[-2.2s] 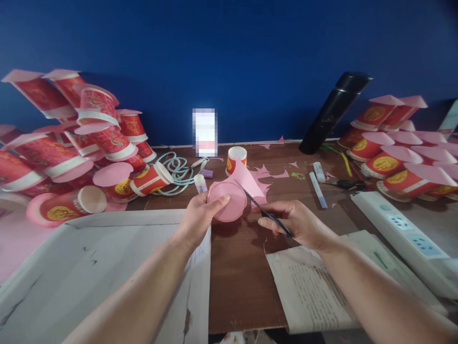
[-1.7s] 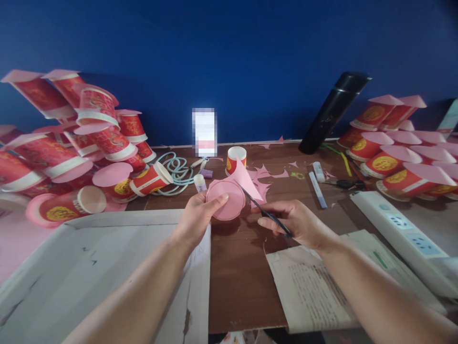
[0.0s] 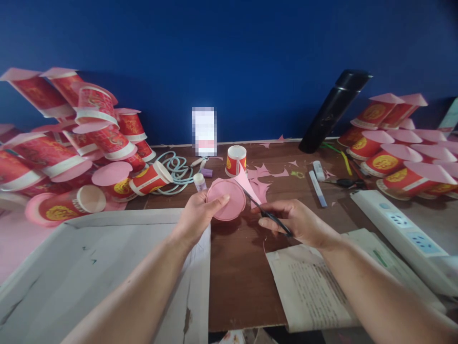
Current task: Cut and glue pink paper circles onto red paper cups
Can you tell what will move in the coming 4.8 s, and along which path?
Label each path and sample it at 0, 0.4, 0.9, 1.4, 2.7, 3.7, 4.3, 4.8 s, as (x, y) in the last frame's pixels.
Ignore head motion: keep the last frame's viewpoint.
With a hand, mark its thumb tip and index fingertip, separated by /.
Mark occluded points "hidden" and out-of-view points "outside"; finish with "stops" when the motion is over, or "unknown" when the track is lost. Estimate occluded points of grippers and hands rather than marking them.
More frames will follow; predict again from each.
pink paper circle: (226, 200) (226, 200) (227, 201) (228, 202) (215, 190) (215, 191) (229, 201) (231, 204)
black-handled scissors: (264, 211) (265, 212) (265, 214) (267, 214) (261, 222) (271, 214) stops
jagged pink paper offcut: (245, 183) (246, 183) (246, 184) (248, 185) (240, 178) (238, 177) (255, 186) (256, 187)
left hand: (230, 195)/(231, 197) (231, 194)/(233, 198) (231, 195)/(232, 198) (231, 196)/(234, 197) (218, 186)/(220, 186) (219, 185)/(219, 185) (234, 198)/(233, 200) (235, 199)/(234, 204)
right hand: (258, 226)/(249, 212) (260, 224)/(249, 212) (261, 225)/(250, 215) (264, 223)/(250, 215) (261, 235)/(249, 221) (275, 224)/(259, 215) (273, 226)/(258, 218) (267, 225)/(254, 212)

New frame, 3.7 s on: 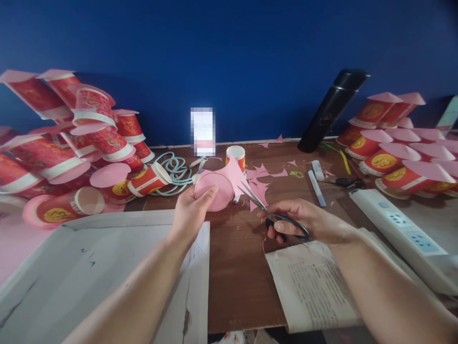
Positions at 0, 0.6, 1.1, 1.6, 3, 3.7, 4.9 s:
pink paper circle: (214, 191) (228, 202) stops
jagged pink paper offcut: (237, 178) (254, 187) (255, 187) (255, 186) (256, 188) (257, 190) (257, 197)
left hand: (218, 186)/(217, 186) (233, 198)/(232, 200) stops
right hand: (274, 224)/(258, 216) (272, 227)/(257, 218) (266, 226)/(253, 213) (263, 224)/(253, 214) (266, 223)/(256, 212) stops

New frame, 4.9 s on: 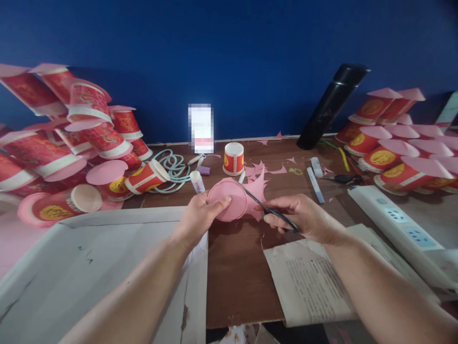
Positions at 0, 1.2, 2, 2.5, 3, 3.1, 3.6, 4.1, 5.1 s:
jagged pink paper offcut: (255, 194) (252, 199) (252, 202) (253, 202) (252, 204) (252, 204) (251, 206) (250, 207) (249, 210)
left hand: (232, 195)/(233, 200) (227, 192)/(230, 189) (232, 195)/(235, 195) (232, 197)/(235, 197) (232, 196)/(235, 198) (231, 195)/(234, 198) (231, 195)/(234, 195) (230, 194)/(233, 191) (228, 192)/(231, 190)
right hand: (265, 219)/(254, 209) (265, 219)/(258, 215) (264, 218)/(259, 221) (263, 217)/(260, 223) (264, 217)/(261, 224) (264, 217)/(261, 224) (265, 219)/(260, 220) (266, 219)/(255, 211) (266, 219)/(255, 208)

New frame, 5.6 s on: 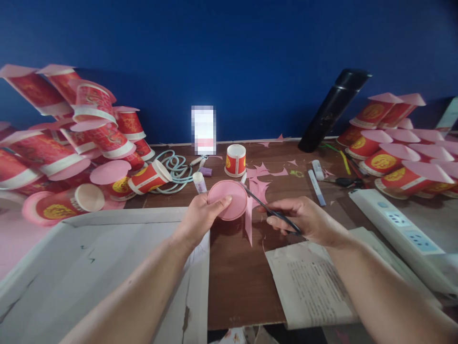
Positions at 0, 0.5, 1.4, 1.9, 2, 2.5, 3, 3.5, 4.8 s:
jagged pink paper offcut: (249, 218) (246, 219) (249, 226) (247, 226) (247, 225) (247, 227) (246, 228) (245, 227) (243, 230)
left hand: (233, 196)/(235, 195) (231, 194)/(233, 194) (234, 198)/(237, 200) (234, 197)/(236, 199) (232, 196)/(235, 198) (235, 198)/(237, 204) (234, 198)/(235, 203) (232, 195)/(232, 200) (233, 197)/(233, 204)

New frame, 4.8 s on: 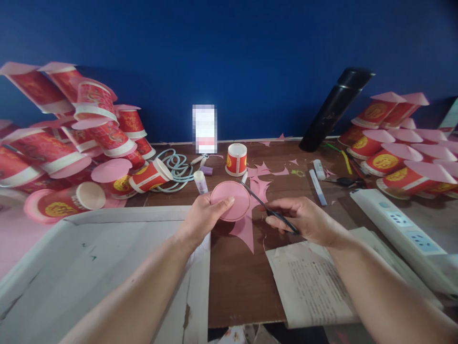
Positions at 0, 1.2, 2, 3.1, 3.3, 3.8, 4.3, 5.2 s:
pink paper circle: (230, 201) (228, 198) (235, 149) (243, 153) (243, 153) (242, 153) (242, 154) (226, 144)
black-handled scissors: (268, 210) (269, 206) (270, 172) (252, 184) (252, 184) (250, 184) (251, 187) (246, 195)
left hand: (234, 196)/(234, 203) (234, 195)/(233, 198) (236, 152)/(234, 155) (241, 158)/(238, 167) (241, 157)/(238, 167) (240, 158)/(237, 168) (241, 157)/(238, 166) (224, 147)/(225, 152)
right hand: (267, 222)/(256, 209) (265, 217)/(260, 214) (257, 177)/(252, 175) (243, 195)/(240, 187) (243, 196)/(240, 188) (241, 197)/(240, 189) (243, 198)/(240, 190) (245, 203)/(247, 195)

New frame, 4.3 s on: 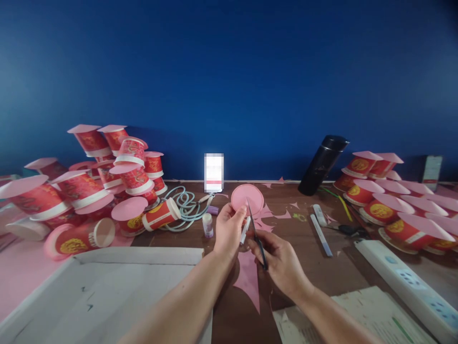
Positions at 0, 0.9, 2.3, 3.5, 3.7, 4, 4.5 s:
pink paper circle: (247, 201) (234, 193) (256, 219) (244, 208) (246, 208) (249, 211) (252, 248)
black-handled scissors: (256, 237) (252, 243) (272, 237) (295, 225) stops
jagged pink paper offcut: (248, 277) (248, 277) (248, 277) (253, 260) (260, 251) (257, 253) (272, 248)
left hand: (246, 205)/(243, 211) (233, 196)/(232, 199) (253, 222)/(254, 230) (241, 212)/(240, 223) (243, 213)/(242, 224) (246, 215)/(244, 228) (245, 251)/(240, 244)
right hand: (248, 245)/(245, 235) (250, 249)/(251, 240) (272, 241)/(277, 233) (257, 266)/(253, 264) (277, 241)/(280, 241) (259, 257)/(254, 252) (268, 235)/(266, 231)

